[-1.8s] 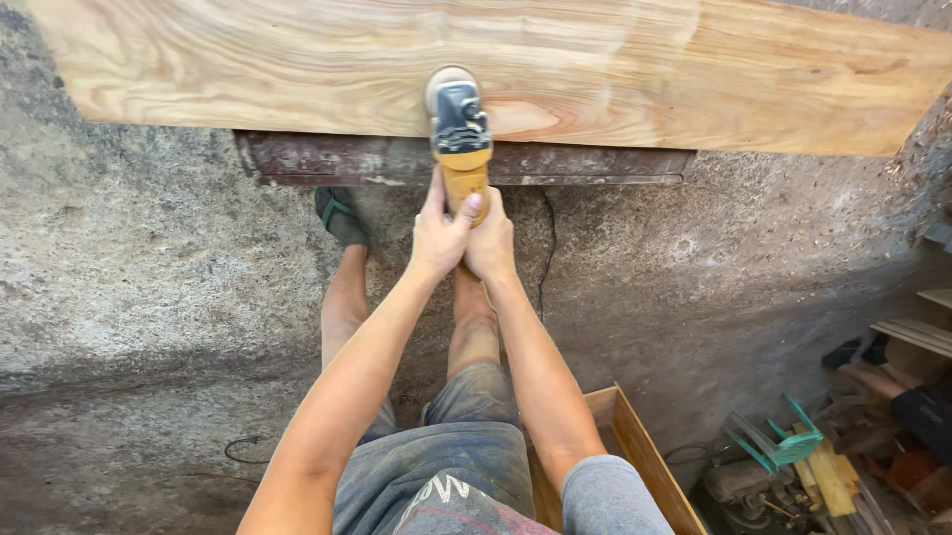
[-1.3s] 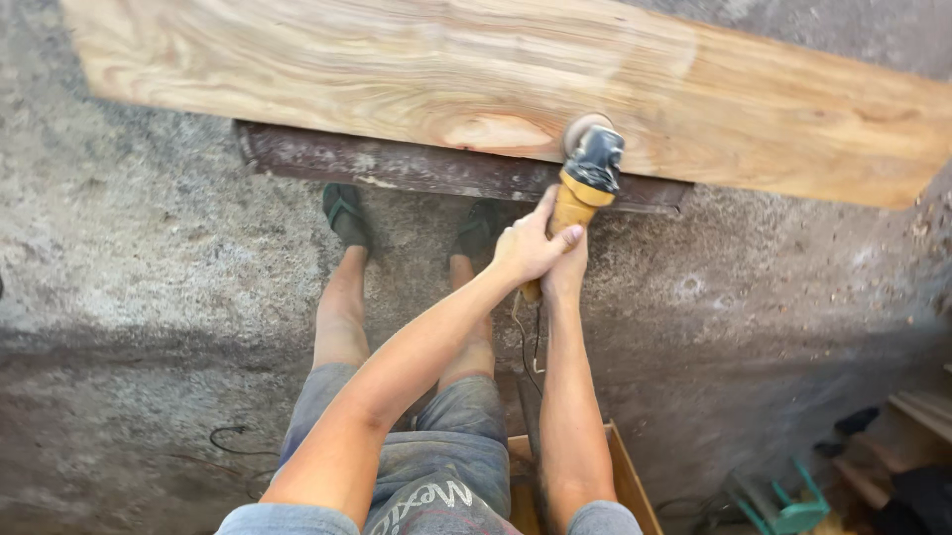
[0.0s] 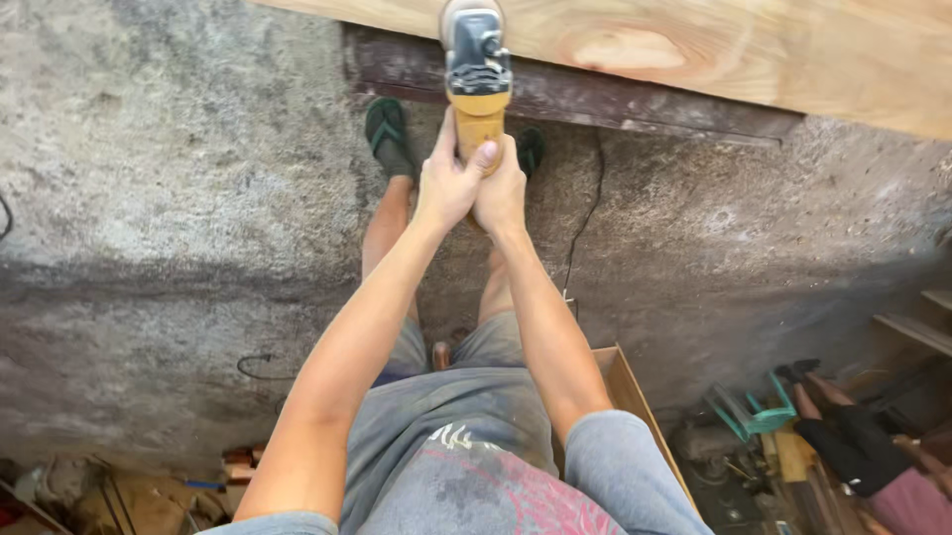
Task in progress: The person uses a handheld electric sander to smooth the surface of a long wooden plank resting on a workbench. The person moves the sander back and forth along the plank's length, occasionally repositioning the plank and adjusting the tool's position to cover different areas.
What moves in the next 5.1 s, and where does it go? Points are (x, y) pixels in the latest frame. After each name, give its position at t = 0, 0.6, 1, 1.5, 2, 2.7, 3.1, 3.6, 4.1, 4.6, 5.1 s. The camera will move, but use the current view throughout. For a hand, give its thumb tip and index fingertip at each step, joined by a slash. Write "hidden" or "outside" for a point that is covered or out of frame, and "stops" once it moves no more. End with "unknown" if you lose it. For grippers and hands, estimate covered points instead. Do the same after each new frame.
yellow and black electric sander: (479, 98) (637, 159) (611, 144) (671, 121) (425, 66) (538, 81) (628, 94) (386, 48) (357, 105) (576, 145) (720, 179)
left hand: (489, 155)/(451, 114) (643, 200)/(605, 155) (633, 185)/(593, 143) (673, 167)/(634, 120) (448, 112)/(401, 78) (555, 128)/(507, 90) (628, 141)/(592, 93) (409, 97)/(369, 66) (388, 143)/(361, 109) (596, 187)/(551, 146) (732, 215)/(690, 170)
right hand: (468, 152)/(484, 148) (607, 196)/(617, 190) (596, 190)/(607, 175) (637, 163)/(636, 157) (425, 127)/(440, 115) (523, 142)/(536, 136) (599, 139)/(594, 128) (381, 126)/(407, 102) (373, 165)/(401, 140) (563, 193)/(578, 179) (691, 210)/(694, 206)

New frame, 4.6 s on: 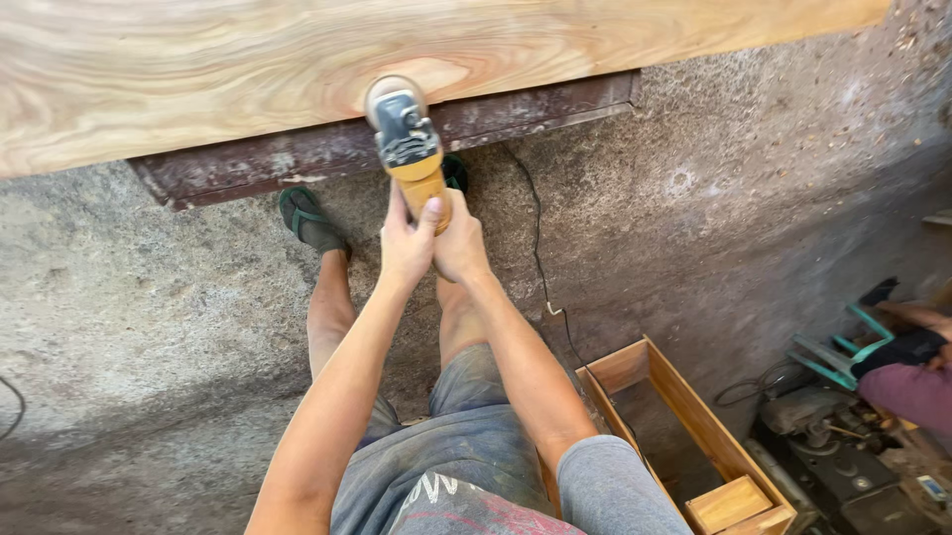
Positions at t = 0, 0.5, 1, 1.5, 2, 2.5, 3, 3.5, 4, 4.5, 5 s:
yellow and black electric sander: (414, 163) (596, 148) (562, 145) (570, 138) (587, 112) (380, 115) (178, 108) (388, 81) (349, 80) (392, 93) (567, 87)
left hand: (439, 200)/(399, 170) (613, 182)/(564, 147) (597, 172)/(552, 144) (603, 168)/(550, 139) (602, 147)/(553, 114) (407, 152)/(360, 132) (214, 136)/(193, 116) (409, 124)/(367, 105) (384, 112)/(342, 91) (433, 125)/(397, 102) (578, 129)/(531, 95)
right hand: (415, 215)/(435, 194) (575, 188)/(584, 182) (556, 190)/(568, 174) (565, 182)/(574, 169) (561, 159)/(571, 153) (389, 174)/(408, 150) (228, 167)/(252, 131) (385, 146)/(407, 129) (371, 137)/(387, 117) (413, 141)/(428, 126) (548, 135)/(554, 134)

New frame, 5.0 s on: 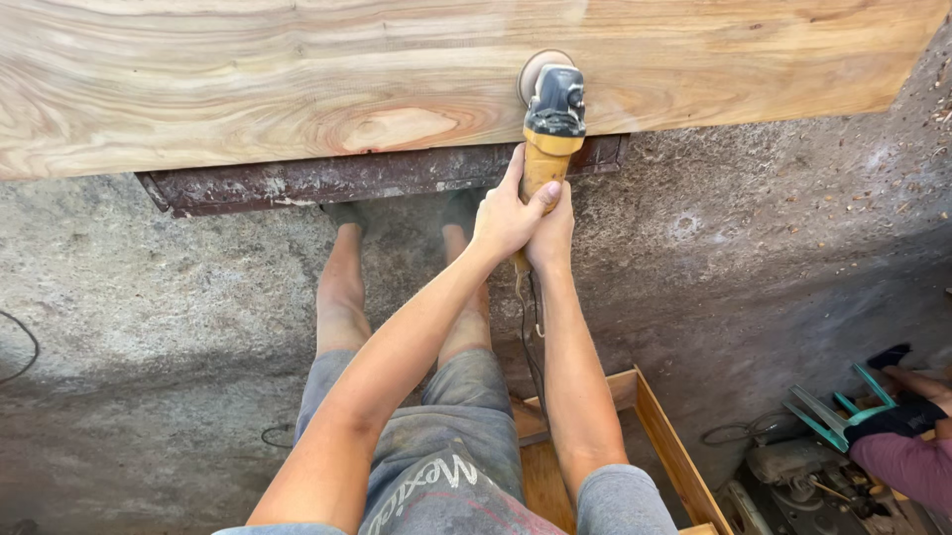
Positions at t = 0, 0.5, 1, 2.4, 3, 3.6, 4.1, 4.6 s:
yellow and black electric sander: (552, 140) (434, 162) (576, 152) (510, 157) (448, 153) (272, 189) (522, 159) (566, 139)
left hand: (555, 186)/(517, 142) (466, 198)/(430, 162) (574, 195)/(536, 148) (524, 200)/(481, 162) (452, 196)/(417, 158) (298, 226)/(287, 193) (534, 199)/(491, 159) (570, 188)/(531, 142)
right hand: (528, 186)/(536, 183) (445, 209)/(465, 185) (546, 194)/(551, 188) (495, 206)/(513, 199) (441, 202)/(455, 192) (294, 235)/(322, 209) (506, 205)/(520, 197) (545, 185)/(549, 178)

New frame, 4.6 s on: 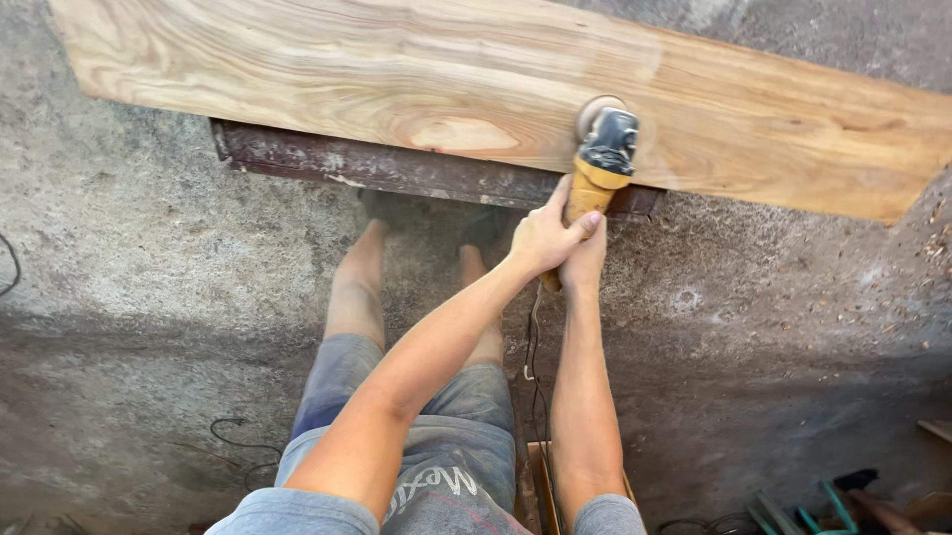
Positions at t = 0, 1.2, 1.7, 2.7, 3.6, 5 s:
yellow and black electric sander: (599, 174) (392, 110) (616, 132) (168, 59) (596, 116) (257, 13)
left hand: (597, 218)/(566, 171) (409, 151)/(390, 121) (608, 175)/(573, 129) (189, 94)/(199, 78) (602, 157)/(560, 118) (271, 52)/(275, 40)
right hand: (572, 213)/(576, 208) (390, 167)/(421, 152) (578, 173)/(583, 172) (201, 121)/(238, 102) (571, 165)/(576, 167) (273, 93)/(305, 71)

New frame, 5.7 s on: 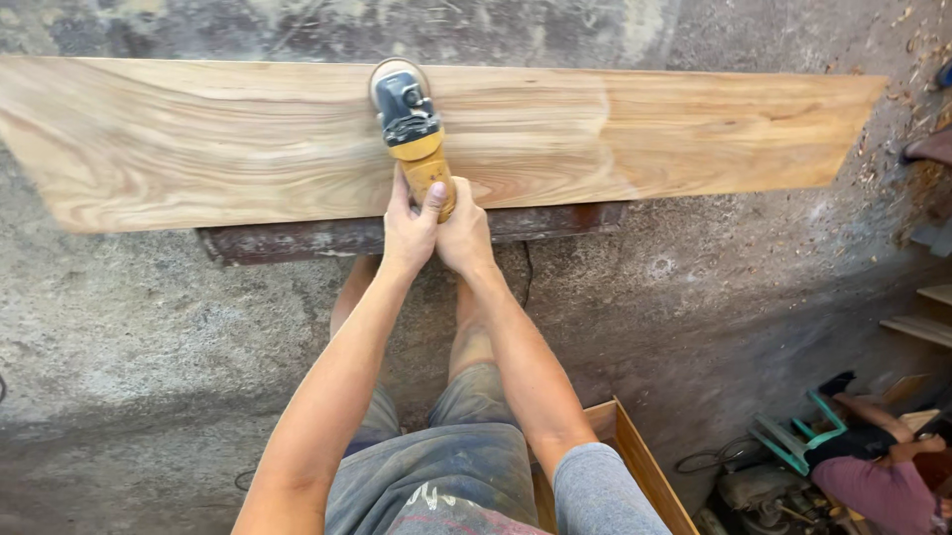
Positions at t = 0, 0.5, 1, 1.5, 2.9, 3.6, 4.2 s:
yellow and black electric sander: (416, 144) (610, 138) (625, 151) (534, 168) (622, 195) (628, 210) (408, 211)
left hand: (442, 186)/(404, 153) (625, 180)/(576, 143) (648, 191)/(591, 160) (570, 206)/(526, 178) (637, 231)/(588, 196) (634, 250)/(595, 209) (445, 247)/(415, 213)
right hand: (421, 200)/(443, 182) (593, 190)/(601, 189) (615, 198)/(617, 197) (541, 218)/(553, 201) (604, 235)/(612, 228) (602, 246)/(606, 242) (430, 253)/(446, 233)

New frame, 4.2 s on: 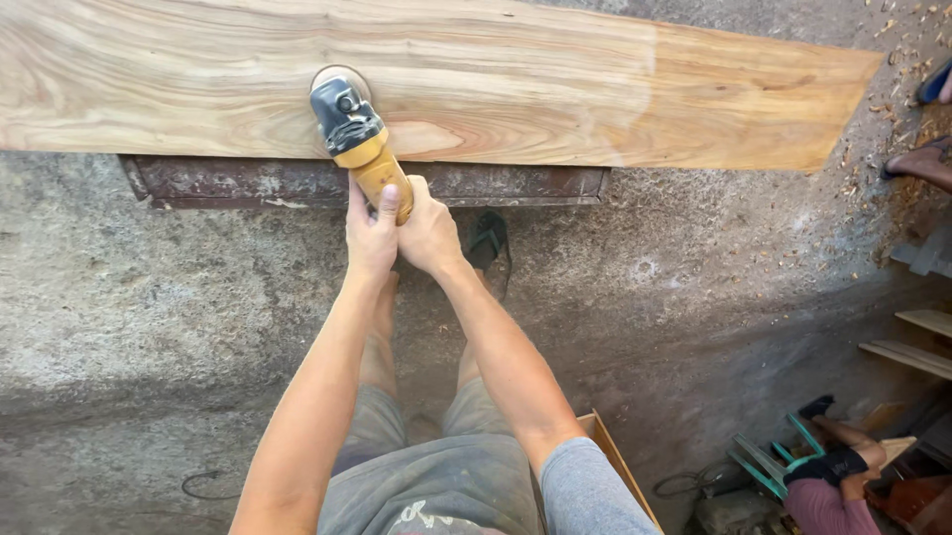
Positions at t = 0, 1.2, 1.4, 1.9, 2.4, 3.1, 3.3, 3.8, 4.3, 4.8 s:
yellow and black electric sander: (360, 149) (613, 165) (569, 174) (631, 194) (488, 210) (609, 216) (577, 213) (607, 206) (383, 203) (310, 187)
left hand: (397, 185)/(370, 154) (625, 205)/(579, 165) (588, 214)/(544, 180) (638, 235)/(598, 194) (527, 246)/(493, 213) (624, 254)/(584, 216) (607, 252)/(570, 217) (617, 249)/(576, 206) (410, 238)/(373, 209) (338, 226)/(305, 194)
right hand: (385, 201)/(406, 183) (592, 210)/(600, 207) (557, 223)/(571, 210) (606, 235)/(611, 230) (496, 257)/(510, 238) (589, 257)/(600, 247) (567, 259)/(583, 242) (584, 248)/(592, 244) (388, 258)/(411, 226) (325, 243)/(346, 212)

